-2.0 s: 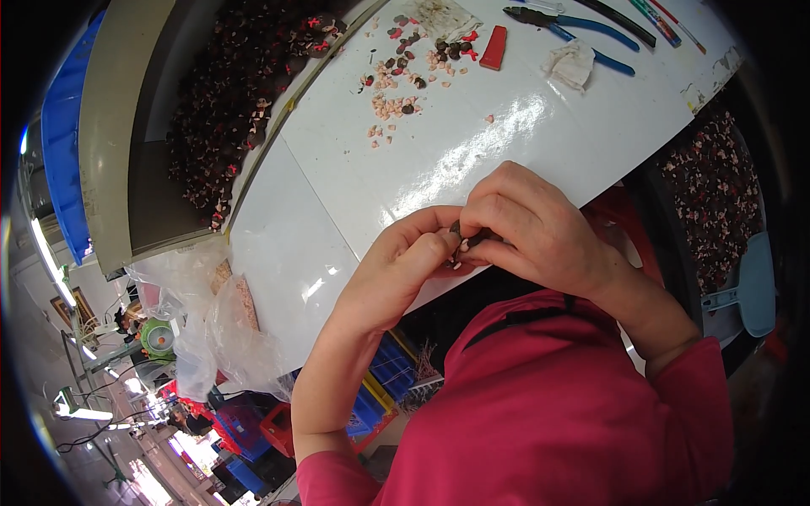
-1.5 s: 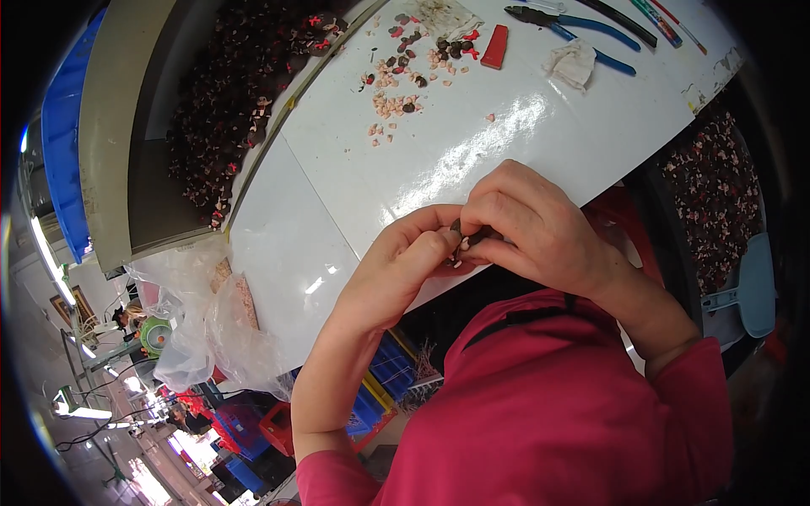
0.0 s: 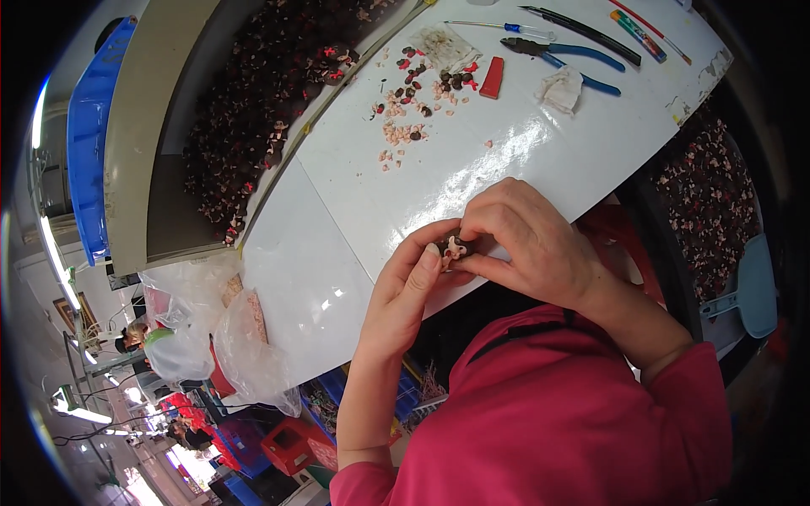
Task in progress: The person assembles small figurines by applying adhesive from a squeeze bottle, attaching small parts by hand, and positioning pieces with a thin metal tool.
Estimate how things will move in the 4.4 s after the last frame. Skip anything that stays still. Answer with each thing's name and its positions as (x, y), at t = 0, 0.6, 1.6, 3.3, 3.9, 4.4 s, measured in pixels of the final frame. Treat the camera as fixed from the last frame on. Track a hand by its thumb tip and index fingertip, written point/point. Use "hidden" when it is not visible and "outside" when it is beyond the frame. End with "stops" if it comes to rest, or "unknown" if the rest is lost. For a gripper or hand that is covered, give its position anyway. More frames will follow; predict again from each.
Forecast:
small brown doll figurine with red bow: (453, 250) (450, 252) (444, 255) (429, 252) (420, 261) (417, 270)
glue squeeze bottle with blue tip: hidden hidden hidden outside outside (417, 254)
left hand: (431, 247)/(452, 222) (431, 251)/(448, 224) (438, 270)/(440, 231) (427, 266)/(426, 233) (417, 280)/(417, 233) (409, 283)/(417, 235)
right hand: (467, 257)/(472, 227) (469, 258)/(464, 229) (466, 249)/(448, 228) (497, 215)/(493, 199) (458, 3)/outside (525, 227)/(507, 181)

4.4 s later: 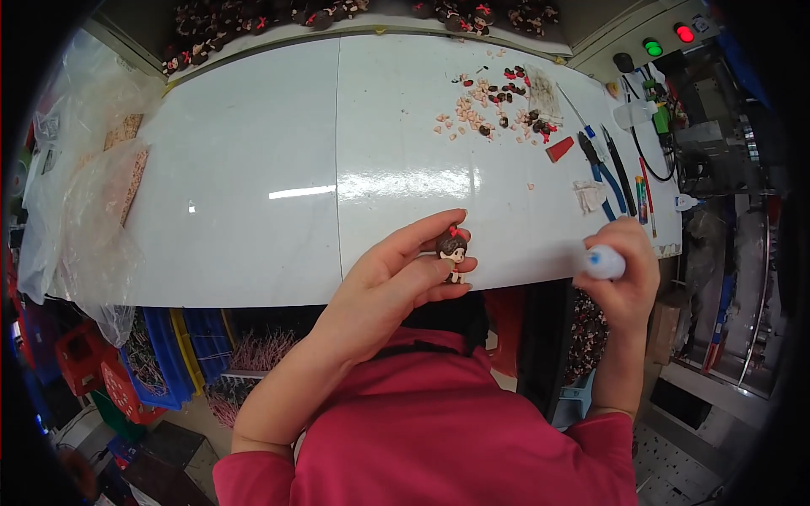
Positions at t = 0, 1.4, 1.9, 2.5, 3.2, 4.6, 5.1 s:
small brown doll figurine with red bow: (451, 252) (461, 254) (476, 267) (467, 245) stops
glue squeeze bottle with blue tip: (602, 262) (545, 274) (613, 97) (596, 87) stops
left hand: (448, 262)/(459, 216) (472, 285)/(468, 220) (476, 286)/(476, 234) (475, 280)/(471, 218) (484, 277)/(476, 222) (487, 274)/(477, 228) (485, 275)/(472, 227)
right hand: (569, 274)/(594, 239) (533, 296)/(560, 265) (602, 106)/(607, 100) (479, 262)/(512, 224) (476, 251)/(498, 231) (469, 255)/(501, 231) (469, 254)/(495, 233)

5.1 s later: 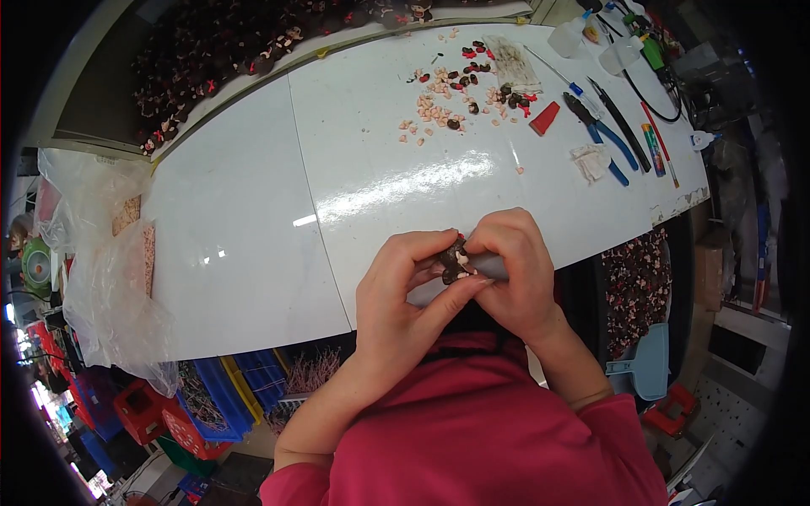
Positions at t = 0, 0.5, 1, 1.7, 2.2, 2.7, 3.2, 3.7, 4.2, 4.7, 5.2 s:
left hand: (474, 285)/(450, 238) (435, 277)/(445, 246) (441, 281)/(447, 244) (445, 281)/(445, 234) (444, 282)/(448, 235) (444, 281)/(447, 235) (452, 266)/(454, 233) (432, 229)/(461, 231) (438, 244)/(453, 227) (455, 273)/(431, 209) (448, 284)/(440, 217)

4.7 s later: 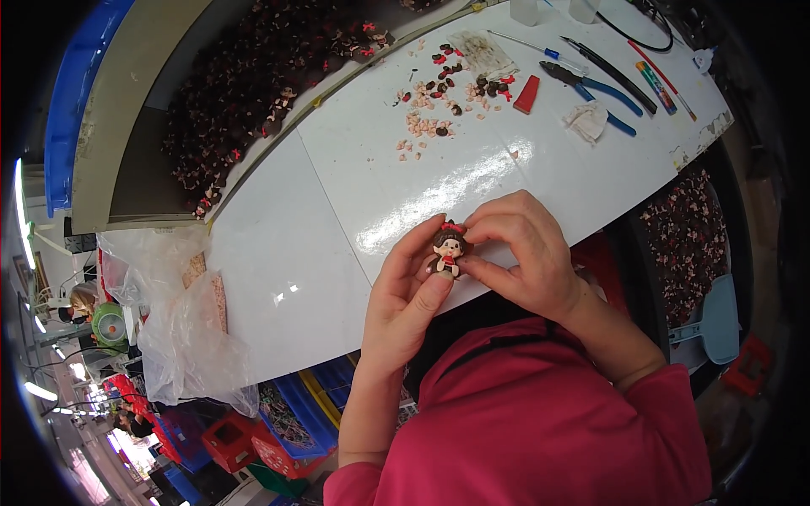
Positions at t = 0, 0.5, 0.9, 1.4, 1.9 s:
left hand: (448, 269)/(429, 217) (452, 279)/(437, 222) (447, 282)/(427, 224) (456, 280)/(429, 220) (448, 279)/(403, 222)
right hand: (465, 258)/(476, 231) (467, 257)/(479, 236) (467, 258)/(472, 242) (471, 255)/(468, 244) (461, 259)/(449, 247)

